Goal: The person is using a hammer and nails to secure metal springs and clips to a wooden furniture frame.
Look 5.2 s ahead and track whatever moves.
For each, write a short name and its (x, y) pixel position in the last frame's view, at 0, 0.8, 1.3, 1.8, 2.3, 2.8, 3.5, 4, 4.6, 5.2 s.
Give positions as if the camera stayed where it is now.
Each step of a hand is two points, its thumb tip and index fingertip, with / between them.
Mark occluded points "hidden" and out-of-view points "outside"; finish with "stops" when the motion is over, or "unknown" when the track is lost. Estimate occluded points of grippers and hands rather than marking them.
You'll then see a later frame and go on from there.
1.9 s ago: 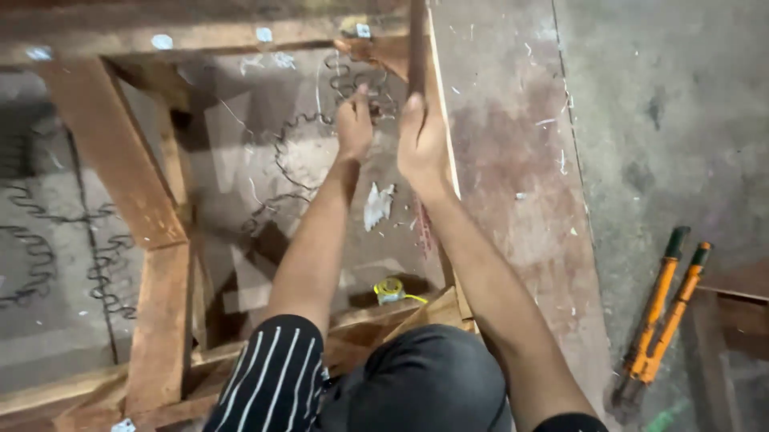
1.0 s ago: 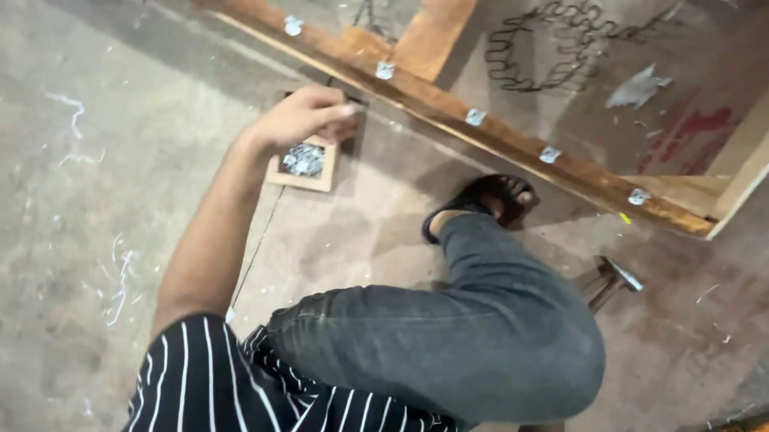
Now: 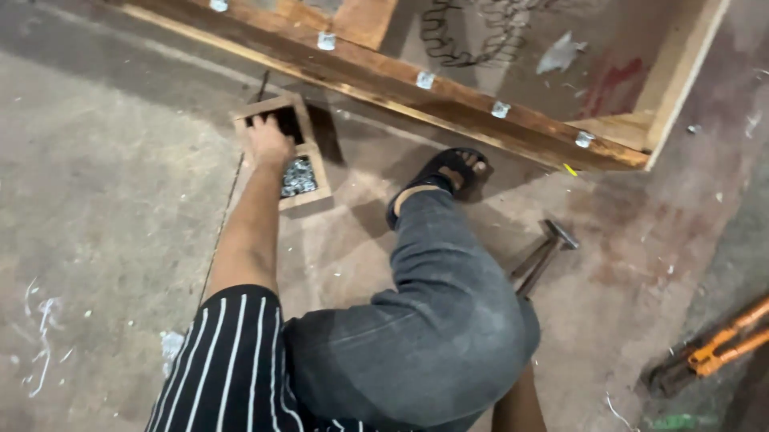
wooden two-compartment box: (285, 154) (273, 169) stops
handful of nails: hidden (261, 145) (249, 140) (261, 148) hidden hidden (255, 138) (244, 141) (210, 172) (219, 185)
left hand: (289, 141)/(271, 120) (274, 143)/(266, 140) (239, 128)/(246, 129) (258, 133)/(263, 129) (277, 143)/(267, 135) (279, 145)/(272, 134) (257, 127)/(258, 121) (229, 106)/(238, 124) (203, 150)/(219, 156) (209, 167)/(231, 154)
right hand: (562, 350)/(556, 353) (549, 380)/(542, 381) (552, 346)/(546, 350) (548, 310)/(542, 314) (554, 310)/(549, 315) (557, 316)/(551, 321) (525, 275)/(521, 282) (543, 251)/(540, 257) (300, 186)/(303, 172) (230, 179)/(224, 182)

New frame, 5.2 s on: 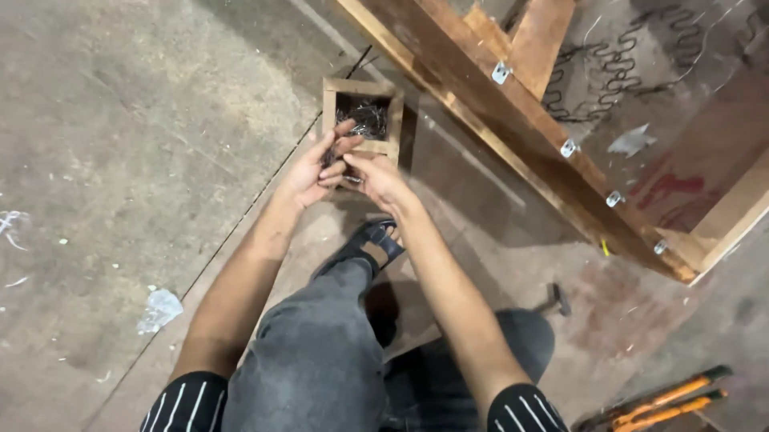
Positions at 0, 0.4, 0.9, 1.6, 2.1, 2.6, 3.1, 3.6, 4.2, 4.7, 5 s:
hammer with wooden handle: (547, 305) (547, 305) (547, 305) (547, 305) (547, 305) (547, 305) (547, 305) (547, 305) (547, 305) (487, 361) (475, 370)
handful of nails: (330, 158) (349, 164) (334, 179) (337, 182) (350, 172) (358, 186) (353, 199) (372, 179) hidden hidden hidden
curved zigzag metal spring: (661, 46) (661, 46) (661, 46) (661, 46) (661, 46) (661, 46) (661, 46) (661, 46) (661, 46) (661, 46) (666, 144)
left hand: (331, 137)/(353, 129) (344, 141)/(363, 140) (335, 156)/(340, 163) (334, 159)/(345, 164) (340, 152)/(357, 153) (353, 150)/(362, 170) (353, 162)/(364, 174) (384, 143)/(388, 158) (462, 212)/(457, 215) (641, 190)/(638, 179) (629, 178)/(623, 164)
right hand: (349, 159)/(336, 157) (359, 156)/(356, 158) (364, 130)/(363, 106) (379, 142)/(367, 136) (376, 156)/(375, 145) (379, 199)/(382, 191) (375, 220)/(379, 210) (363, 202)/(383, 181) (535, 324)/(539, 316) (480, 375)/(481, 384) (466, 376)/(470, 390)

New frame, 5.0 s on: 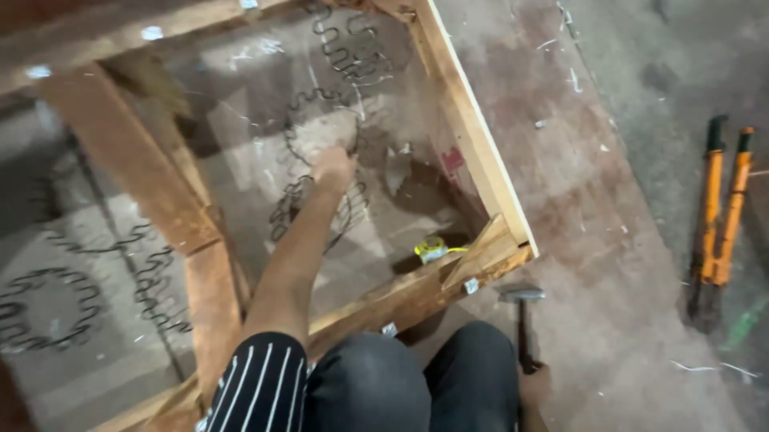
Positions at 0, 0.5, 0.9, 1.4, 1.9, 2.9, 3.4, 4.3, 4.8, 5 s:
hammer with wooden handle: (524, 334) (522, 341) (522, 344) (521, 343) (543, 345) (355, 105) (335, 105) (329, 57) (358, 109) (327, 118)
curved zigzag metal spring: (322, 126) (309, 73) (287, 77) (290, 65) (295, 54) (286, 86) (280, 86) (276, 85) stops
left hand: (357, 153)/(343, 150) (312, 85)/(316, 93) (276, 47)/(286, 61) (273, 25)/(281, 40) (291, 53)/(294, 60) (289, 87)/(297, 98) (287, 90)/(295, 100) (290, 92)/(296, 99) (302, 114)/(309, 115) (304, 125)/(317, 118)
right hand: (517, 362)/(535, 362) (518, 366)/(534, 376) (516, 370)/(533, 377) (517, 370)/(533, 379) (537, 370)/(545, 377) (360, 115)/(349, 136) (342, 111)/(335, 132) (329, 78)/(345, 82) (338, 148)/(345, 151) (325, 163)/(329, 159)

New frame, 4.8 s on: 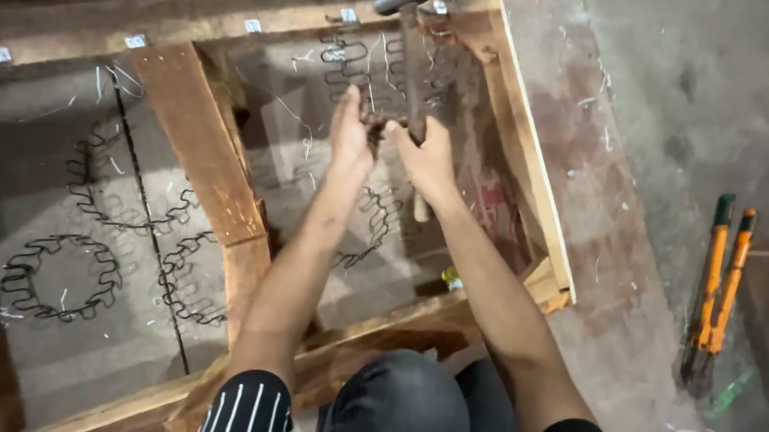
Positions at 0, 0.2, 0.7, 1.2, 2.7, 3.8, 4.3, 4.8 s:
hammer with wooden handle: (415, 90) (384, 95) (394, 93) (395, 91) (372, 37) (389, 35) (398, 92) (395, 82)
curved zigzag metal spring: (344, 66) (344, 66) (344, 66) (344, 66) (344, 66) (338, 51) stops
left hand: (351, 91)/(357, 93) (352, 102)/(365, 96) (344, 102)/(363, 101) (350, 100)/(373, 98) unknown
right hand: (392, 127)/(396, 130) (378, 140)/(381, 136) (383, 130)/(383, 129) (381, 131)/(381, 125) (382, 50)/(387, 60) (394, 38)/(390, 60) (382, 116)/(383, 123) (384, 121)/(387, 116)

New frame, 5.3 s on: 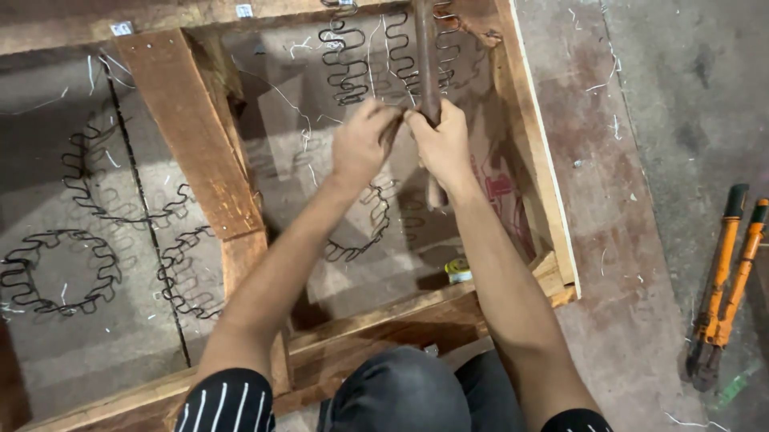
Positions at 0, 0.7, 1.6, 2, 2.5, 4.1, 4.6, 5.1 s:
hammer with wooden handle: (429, 82) (411, 64) (418, 37) (442, 41) (489, 141) (485, 243) stops
curved zigzag metal spring: (344, 58) (344, 58) (345, 43) (347, 44) (380, 81) stops
curved zigzag metal spring: (359, 222) (359, 222) (359, 222) (359, 222) (359, 222) hidden (307, 99) (283, 82)
left hand: (394, 113)/(396, 102) outside (359, 48)/(365, 65) (360, 55)/(365, 71) (352, 116)/(344, 113) unknown
right hand: (409, 111)/(414, 118) (415, 75)/(405, 100) (405, 29)/(398, 53) (419, 43)/(411, 66) (492, 158)/(479, 184) (477, 269)/(479, 282) stops

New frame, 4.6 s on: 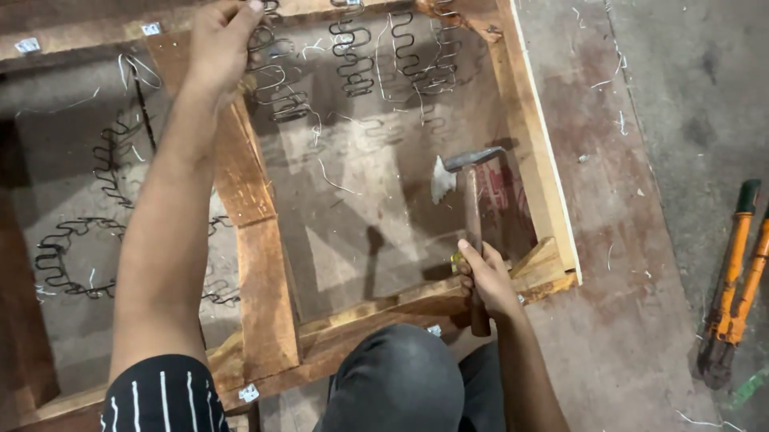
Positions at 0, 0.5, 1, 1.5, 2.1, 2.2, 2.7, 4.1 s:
hammer with wooden handle: (473, 228) (470, 227) (414, 199) (381, 223) stops
curved zigzag metal spring: (274, 66) (264, 60) (294, 117) (360, 185) (334, 156) (317, 132) (320, 133) (281, 65)
left hand: (258, 3)/(262, 20) outside/(237, 5) (254, 86)/(260, 103) (341, 233)/(343, 240) (323, 128)/(316, 139) (304, 90)/(303, 98) (291, 137)/(298, 159) (242, 49)/(244, 77)
right hand: (462, 242)/(465, 254) (461, 242)/(464, 256) (415, 216)/(415, 227) (364, 152)/(360, 145) (345, 123)/(345, 127) (330, 111)/(330, 117) (316, 109)/(323, 118) (335, 172)/(334, 172)

